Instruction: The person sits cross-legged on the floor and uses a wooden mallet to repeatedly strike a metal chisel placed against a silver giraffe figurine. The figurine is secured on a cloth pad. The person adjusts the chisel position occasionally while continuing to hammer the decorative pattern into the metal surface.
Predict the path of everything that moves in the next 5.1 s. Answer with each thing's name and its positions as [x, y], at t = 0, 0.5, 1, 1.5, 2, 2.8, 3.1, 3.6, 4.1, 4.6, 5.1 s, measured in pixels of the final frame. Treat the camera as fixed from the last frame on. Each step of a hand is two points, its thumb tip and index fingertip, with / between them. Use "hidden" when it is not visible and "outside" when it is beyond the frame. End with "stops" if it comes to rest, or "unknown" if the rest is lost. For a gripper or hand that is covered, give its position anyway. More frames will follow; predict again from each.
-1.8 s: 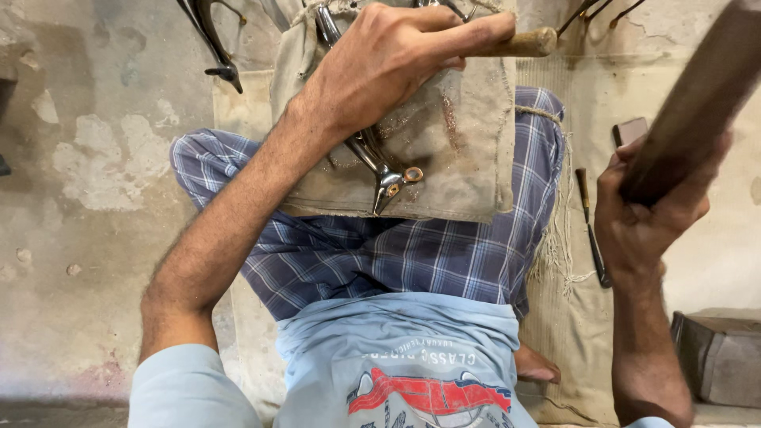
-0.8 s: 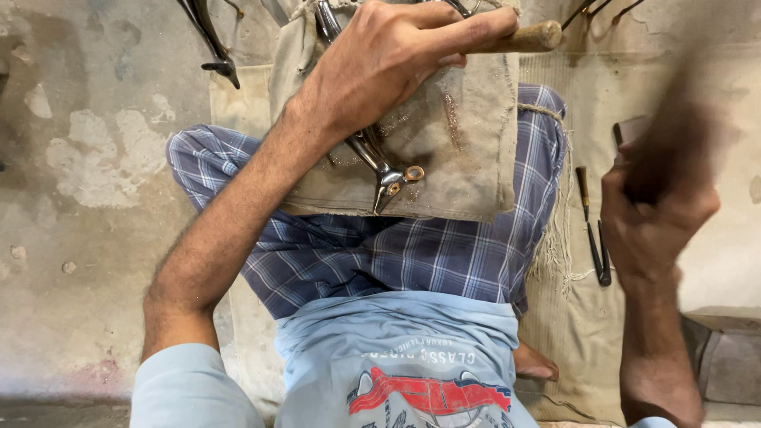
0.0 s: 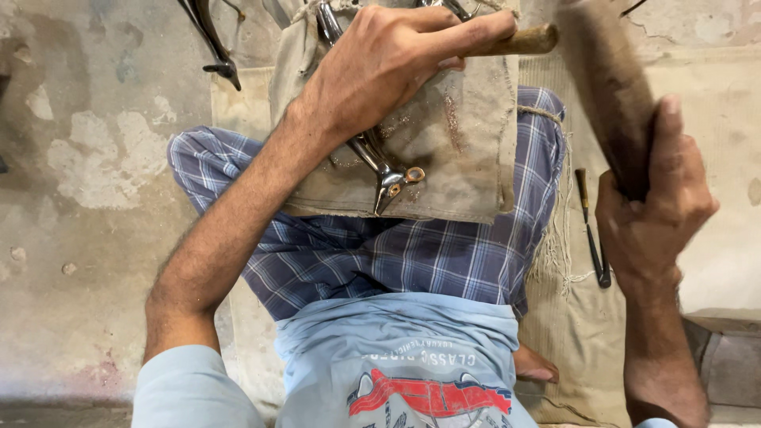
wooden mallet: [612, 95] [616, 90] [704, 107] [692, 118] [707, 157] [704, 121] [610, 102] [630, 127] [655, 158] [712, 159] [653, 97]
wooden-handled chisel: [502, 43] [509, 36] [509, 44] [504, 49] [509, 47] [513, 53] [508, 52] [516, 53] [515, 60] [498, 7] [523, 30]
left hand: [452, 55]/[500, 17] [456, 55]/[502, 16] [456, 52]/[505, 19] [454, 57]/[504, 21] [459, 59]/[506, 21] [448, 63]/[514, 28] [456, 67]/[511, 27] [447, 63]/[514, 25] [456, 68]/[519, 34] [474, 49]/outside [494, 58]/outside
right hand: [628, 172]/[674, 117] [632, 160]/[662, 116] [637, 169]/[703, 124] [628, 173]/[692, 132] [650, 163]/[711, 131] [650, 164]/[692, 106] [632, 166]/[659, 130] [644, 168]/[683, 103] [621, 178]/[646, 149] [584, 207]/[663, 167] [574, 179]/[616, 159]

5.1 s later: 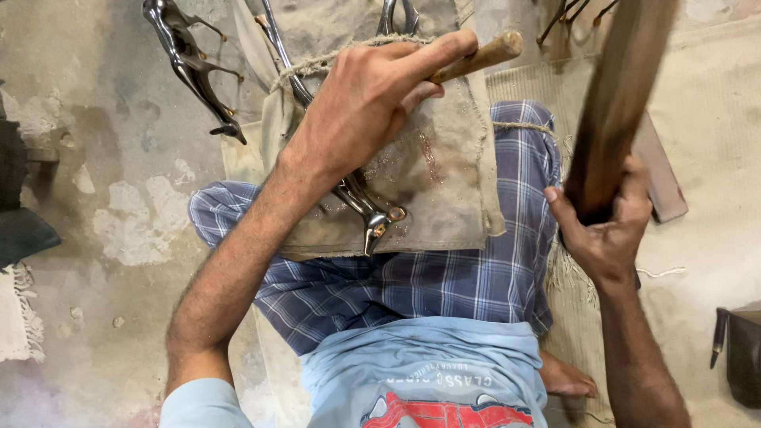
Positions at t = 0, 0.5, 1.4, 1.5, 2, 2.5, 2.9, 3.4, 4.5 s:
wooden mallet: [618, 101] [593, 122] [589, 109] [659, 126] [619, 150] [674, 119] [592, 105] [595, 105] [688, 161]
wooden-handled chisel: [461, 65] [476, 67] [476, 78] [477, 80] [478, 80] [476, 83] [476, 79] [474, 81] [473, 93]
left hand: [443, 92]/[474, 30] [433, 86]/[475, 45] [422, 82]/[475, 56] [420, 82]/[474, 56] [421, 83]/[472, 57] [422, 86]/[472, 59] [422, 83]/[470, 57] [415, 83]/[470, 58] [412, 97]/[474, 67]
right hand: [554, 190]/[594, 166] [584, 171]/[633, 126] [601, 158]/[654, 118] [593, 167]/[635, 127] [589, 167]/[636, 132] [598, 173]/[619, 140] [612, 175]/[651, 131] [616, 169]/[643, 124] [599, 184]/[608, 160]

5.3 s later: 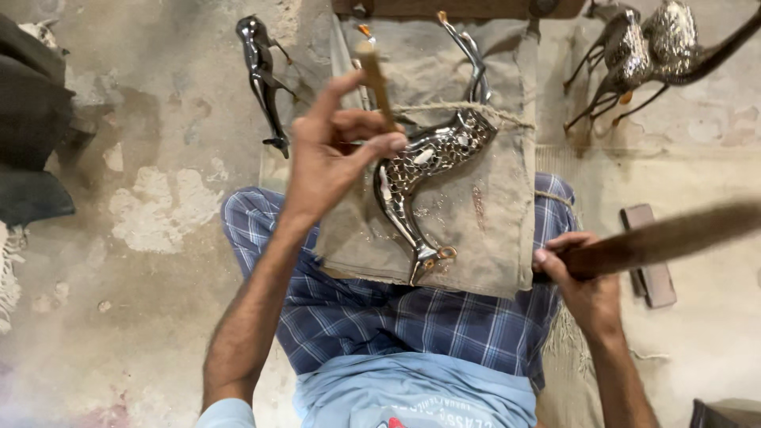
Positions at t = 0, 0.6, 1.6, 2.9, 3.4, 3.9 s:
wooden mallet: [660, 241] [549, 144] [579, 146] [592, 154] [599, 155] [643, 161]
wooden-handled chisel: [379, 93] [432, 130] [447, 142] [447, 144] [450, 147] [454, 149]
left hand: [397, 125]/[378, 71] [418, 159]/[428, 109] [433, 167]/[450, 116] [434, 168]/[454, 121] [432, 170]/[458, 126] [435, 170]/[465, 128]
right hand: [540, 256]/[554, 242] [575, 194]/[588, 141] [640, 202]/[628, 139] [659, 210]/[661, 156] [653, 212]/[652, 157] [635, 209]/[655, 150]

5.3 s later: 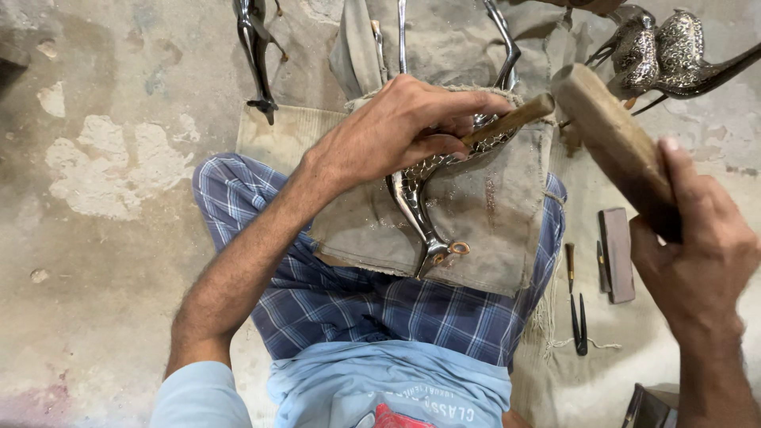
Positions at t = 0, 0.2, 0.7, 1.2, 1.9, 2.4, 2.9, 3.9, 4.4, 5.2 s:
wooden mallet: [621, 149] [669, 147] [619, 143] [616, 146] [618, 144] [616, 151] [708, 179] [698, 173] [678, 173] [695, 169]
left hand: [468, 152]/[511, 97] [471, 154]/[514, 103] [468, 154]/[515, 97] [467, 153]/[512, 95] [467, 153]/[513, 97] [467, 152]/[511, 95] [469, 156]/[513, 99] [466, 155]/[516, 104] [463, 154]/[515, 110] [466, 158]/[518, 116]
right hand: [651, 210]/[670, 148] [645, 210]/[704, 151] [660, 207]/[686, 161] [646, 213]/[663, 147] [655, 212]/[697, 165] [650, 217]/[676, 167] [658, 206]/[687, 173] [654, 208]/[672, 185] [648, 207]/[696, 163] [634, 212]/[682, 162]

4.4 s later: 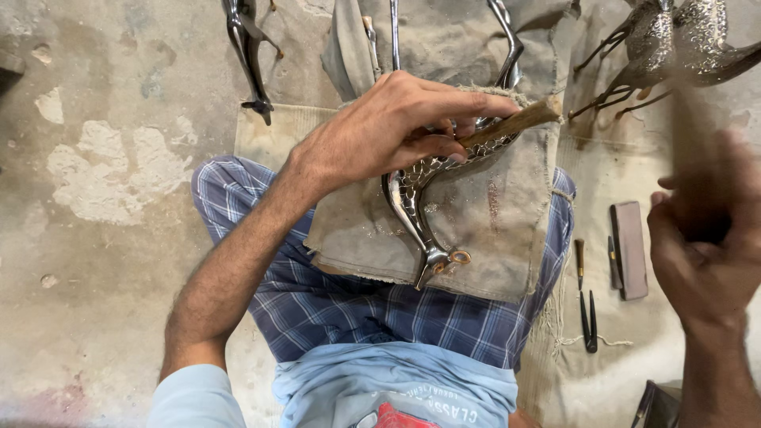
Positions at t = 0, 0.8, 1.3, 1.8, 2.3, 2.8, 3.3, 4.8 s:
wooden mallet: [696, 166] [714, 162] [716, 159] [687, 165] [662, 151] [640, 146] [628, 152] [689, 249]
wooden-handled chisel: [502, 128] [503, 131] [504, 134] [503, 133] [502, 133] [500, 135] [502, 135] [491, 85]
left hand: [461, 149]/[515, 103] [465, 154]/[518, 109] [465, 158]/[519, 115] [459, 154]/[516, 110] [463, 158]/[519, 110] [460, 158]/[517, 112] [461, 154]/[518, 110] [470, 134]/[496, 51]
right hand: [662, 202]/[715, 156] [647, 208]/[699, 154] [660, 199]/[692, 149] [645, 199]/[694, 156] [654, 204]/[693, 159] [666, 200]/[688, 148] [661, 209]/[691, 162] [604, 239]/[648, 225]

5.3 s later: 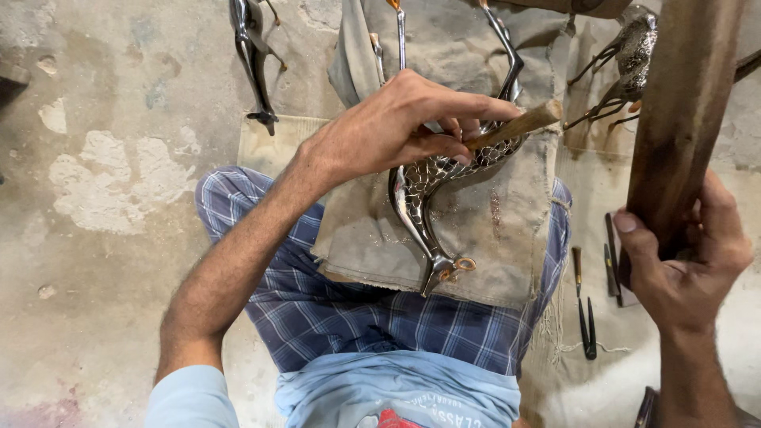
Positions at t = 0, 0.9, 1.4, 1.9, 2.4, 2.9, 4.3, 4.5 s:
wooden mallet: [680, 125] [671, 186] [636, 174] [614, 158] [626, 155] [629, 158] [717, 207] [717, 178]
right hand: [623, 210]/[679, 166] [643, 208]/[685, 152] [621, 217]/[660, 167] [606, 225]/[657, 160] [652, 224]/[703, 178] [648, 229]/[686, 172] [677, 225]/[716, 173] [660, 227]/[728, 171]

